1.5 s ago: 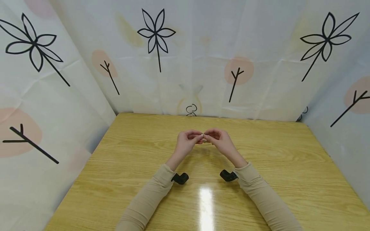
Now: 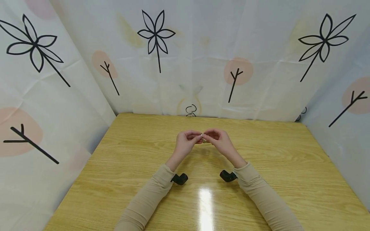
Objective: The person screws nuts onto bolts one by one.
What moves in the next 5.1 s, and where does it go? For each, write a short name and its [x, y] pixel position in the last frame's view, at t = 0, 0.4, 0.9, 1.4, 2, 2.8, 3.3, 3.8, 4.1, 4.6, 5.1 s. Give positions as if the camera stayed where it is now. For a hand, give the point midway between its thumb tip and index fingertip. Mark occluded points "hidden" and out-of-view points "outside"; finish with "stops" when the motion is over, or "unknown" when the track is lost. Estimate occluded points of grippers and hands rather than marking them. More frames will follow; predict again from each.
small silver bolt: [202, 135] [202, 135] [203, 134] [202, 136] [202, 135] [201, 136] [202, 136] [206, 138] [207, 144] stops
small metal nut: [204, 135] [203, 135] [203, 135] [203, 136] [202, 136] [202, 137] [202, 136] [205, 138] [206, 144] stops
left hand: [201, 136] [202, 136] [201, 136] [201, 136] [201, 137] [200, 137] [200, 136] [203, 139] [203, 143] stops
right hand: [203, 136] [203, 135] [203, 136] [203, 137] [202, 136] [201, 137] [202, 138] [209, 140] [209, 144] stops

